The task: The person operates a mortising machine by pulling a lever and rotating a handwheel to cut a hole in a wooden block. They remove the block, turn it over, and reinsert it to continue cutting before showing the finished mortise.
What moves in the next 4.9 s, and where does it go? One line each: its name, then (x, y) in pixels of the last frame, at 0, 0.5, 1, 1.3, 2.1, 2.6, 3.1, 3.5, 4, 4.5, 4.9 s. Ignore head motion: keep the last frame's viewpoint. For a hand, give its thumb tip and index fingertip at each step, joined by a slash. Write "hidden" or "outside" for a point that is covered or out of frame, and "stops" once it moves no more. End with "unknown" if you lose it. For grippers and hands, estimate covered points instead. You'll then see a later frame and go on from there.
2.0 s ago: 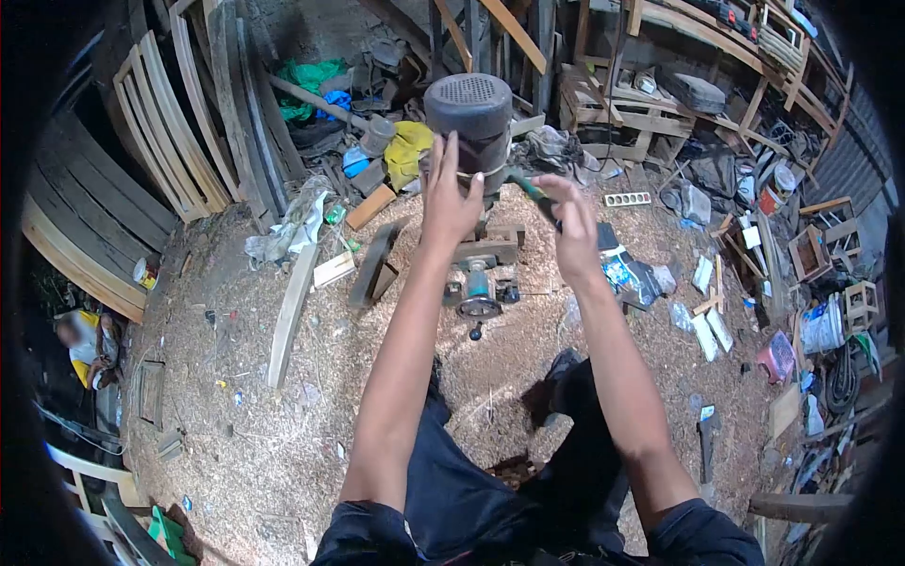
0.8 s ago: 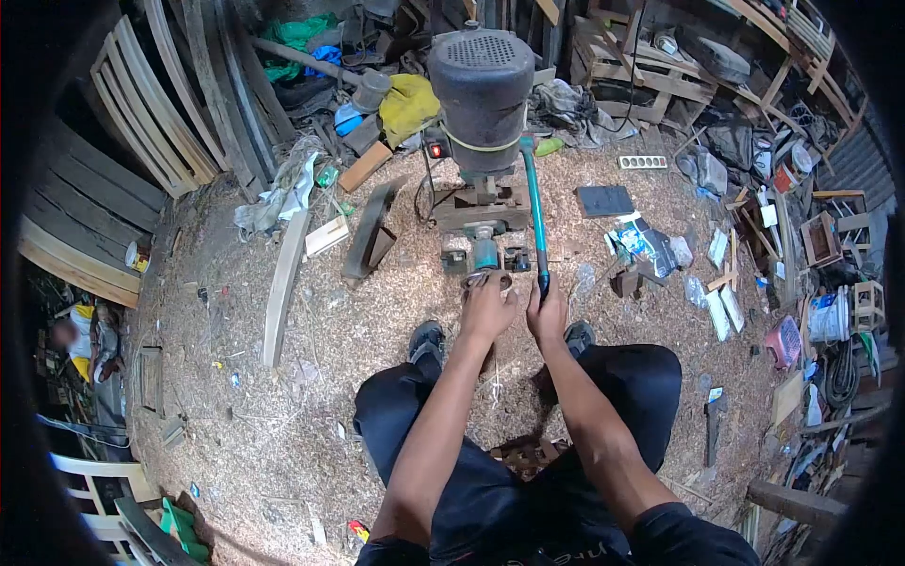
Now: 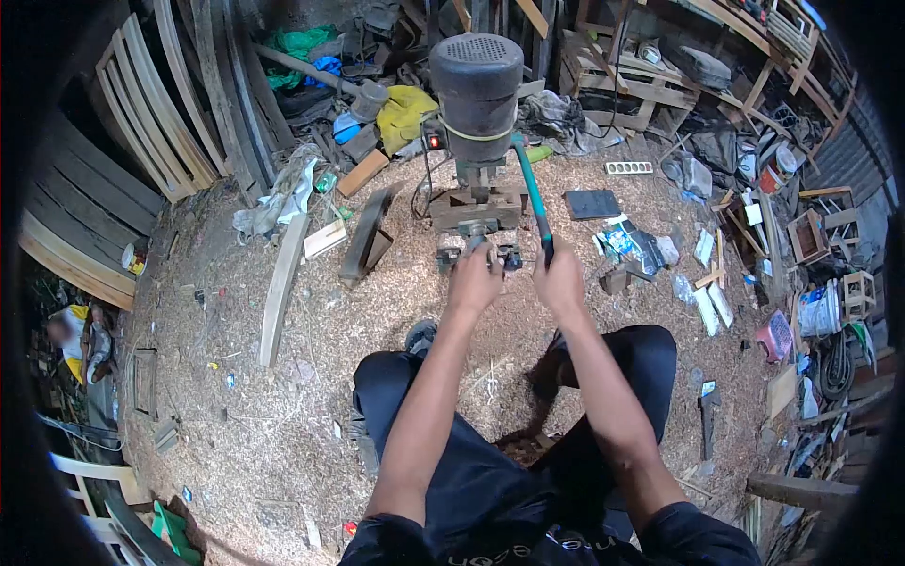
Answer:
teal feed lever with black grip: (534, 195) (544, 88) (531, 66) (532, 68) (532, 68) (532, 68) (532, 68) (542, 66) (540, 153) (526, 205) (525, 212)
round metal handwheel: (481, 262) (487, 279) (486, 276) (484, 273) (481, 274) (485, 275) (493, 271) stops
metal lever with black ball knob: (479, 300) (479, 300) (479, 300) (479, 300) (488, 289) (492, 291) (501, 294) stops
left hand: (497, 263)/(488, 247) (481, 270)/(469, 257) (471, 265)/(463, 253) (464, 274)/(456, 263) (463, 287)/(449, 271) (467, 284)/(457, 269) (458, 101)/(431, 75) (497, 53)/(469, 26) (473, 185)/(447, 151) (492, 279)/(478, 254) (484, 267)/(471, 245)
right hand: (543, 252)/(550, 239) (556, 21)/(572, 28) (534, 15)/(552, 4) (534, 149)/(561, 133) (496, 304)/(498, 259) (501, 299)/(496, 258) (534, 85)/(580, 57) outside/(550, 4) (560, 174)/(558, 180) (531, 269)/(542, 255) (526, 274)/(539, 257)

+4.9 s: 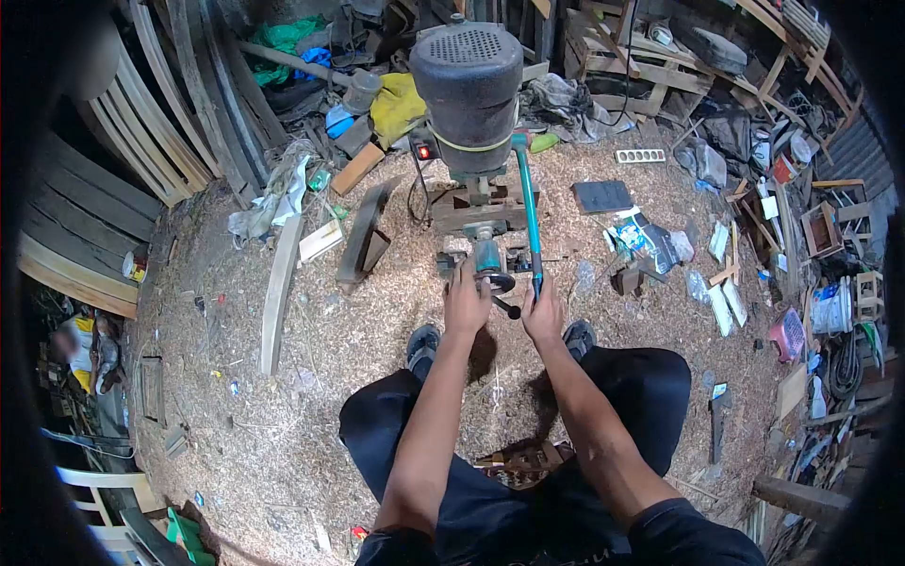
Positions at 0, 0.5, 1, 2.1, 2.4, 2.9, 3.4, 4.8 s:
teal feed lever with black grip: (530, 212) (528, 213) (529, 210) (533, 12) (527, 3) (522, 1) (524, 22) (524, 22)
left hand: (485, 281)/(469, 256) (497, 288)/(475, 261) (491, 293)/(468, 261) (463, 66)/(404, 35) (446, 34)/(390, 12) (431, 113)/(397, 88) (472, 285)/(468, 267) (443, 173)/(426, 149)
right hand: (532, 287)/(546, 267) (529, 284)/(543, 263) (532, 288)/(546, 265) outside outside (539, 3)/outside (498, 316)/(524, 274) (556, 160)/(569, 136)

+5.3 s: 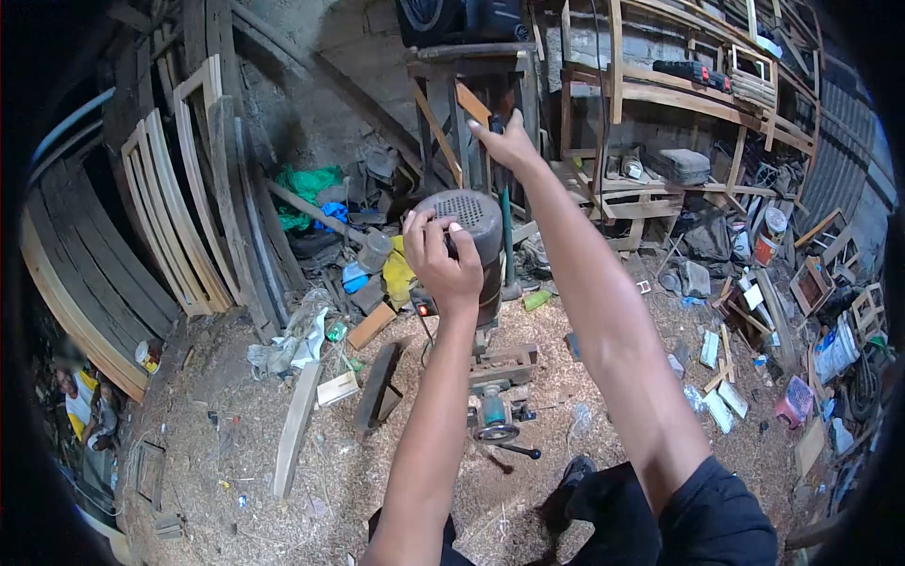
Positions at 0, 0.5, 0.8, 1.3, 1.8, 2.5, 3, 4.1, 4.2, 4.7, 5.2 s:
teal feed lever with black grip: (502, 181) (520, 233) (540, 301) (531, 342) (526, 371) (525, 371) (525, 373) (529, 331) (533, 306) (515, 234) (509, 202)
left hand: (456, 224)/(448, 218) (456, 236)/(448, 227) (470, 324)/(441, 292) (485, 452)/(473, 434) (491, 450)/(483, 435) (495, 450)/(478, 428) (500, 453)/(479, 428) (466, 410)/(459, 394) (459, 402)/(451, 383) (458, 391)/(454, 378) (459, 374)/(455, 360)
right hand: (473, 119)/(514, 112) (528, 157)/(507, 173) (562, 283)/(532, 281) (528, 391)/(541, 397) (531, 440)/(538, 432) (529, 438)/(537, 422) (526, 436)/(536, 422) (543, 315)/(543, 328) (538, 299)/(546, 298) (513, 180)/(525, 169) (499, 172)/(512, 170)

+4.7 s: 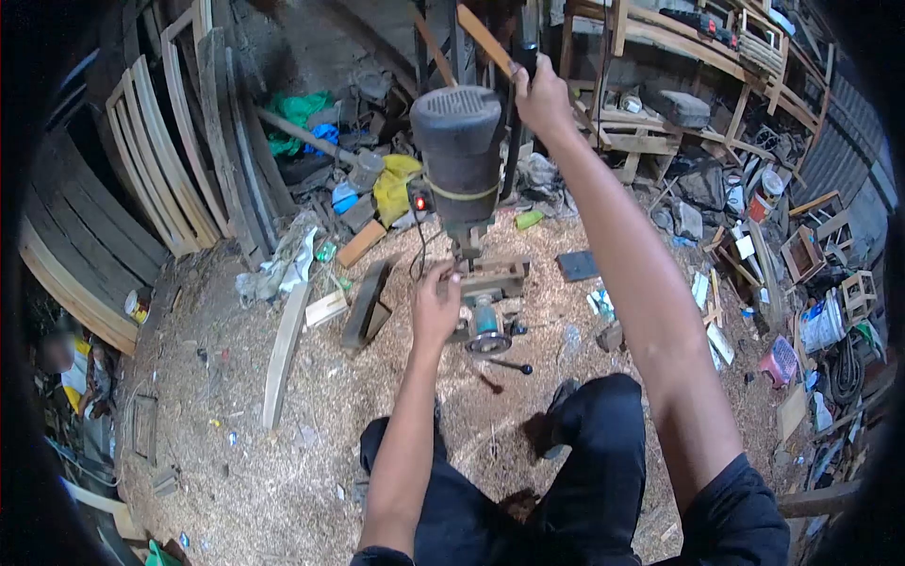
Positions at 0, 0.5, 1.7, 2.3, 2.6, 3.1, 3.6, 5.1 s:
teal feed lever with black grip: (516, 125) (510, 104) (507, 101) (505, 128) stops
left hand: (453, 281)/(450, 268) (454, 264)/(451, 252) (436, 160)/(412, 140) (461, 320)/(454, 309) (478, 344)/(469, 330) (485, 347)/(472, 328) (475, 350)/(466, 333) (453, 101)/(424, 82)
right hand: (517, 67)/(529, 61) (501, 70)/(514, 71) (502, 92)/(511, 73) (527, 297)/(536, 301) (508, 366)/(517, 362) (515, 369)/(524, 370) (531, 341)/(538, 336) (525, 63)/(529, 68)

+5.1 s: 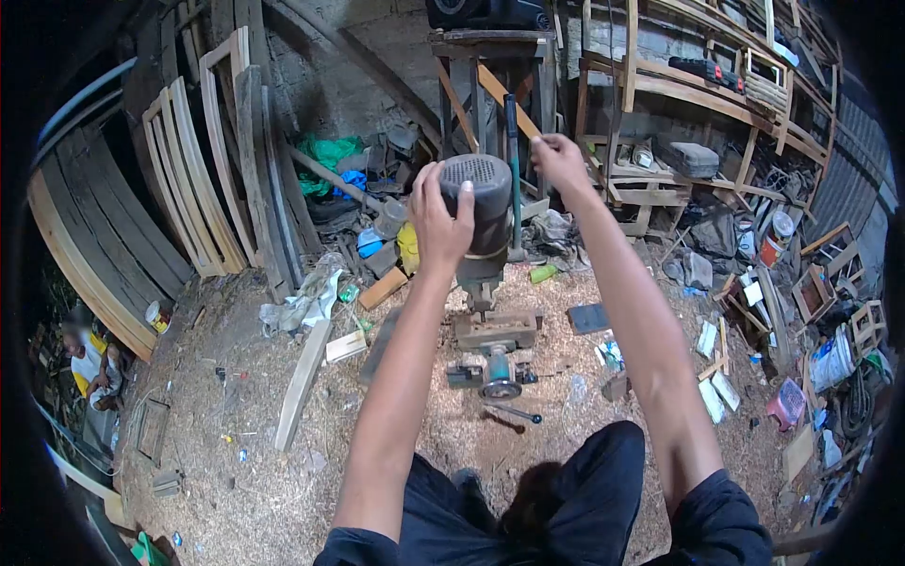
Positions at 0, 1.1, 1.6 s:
teal feed lever with black grip: (515, 170) (529, 220) (537, 307)
left hand: (464, 185)/(441, 166) (472, 201)/(461, 186) (472, 313)/(458, 287)
right hand: (531, 140)/(535, 143) (546, 168)/(531, 185) (543, 328)/(534, 323)

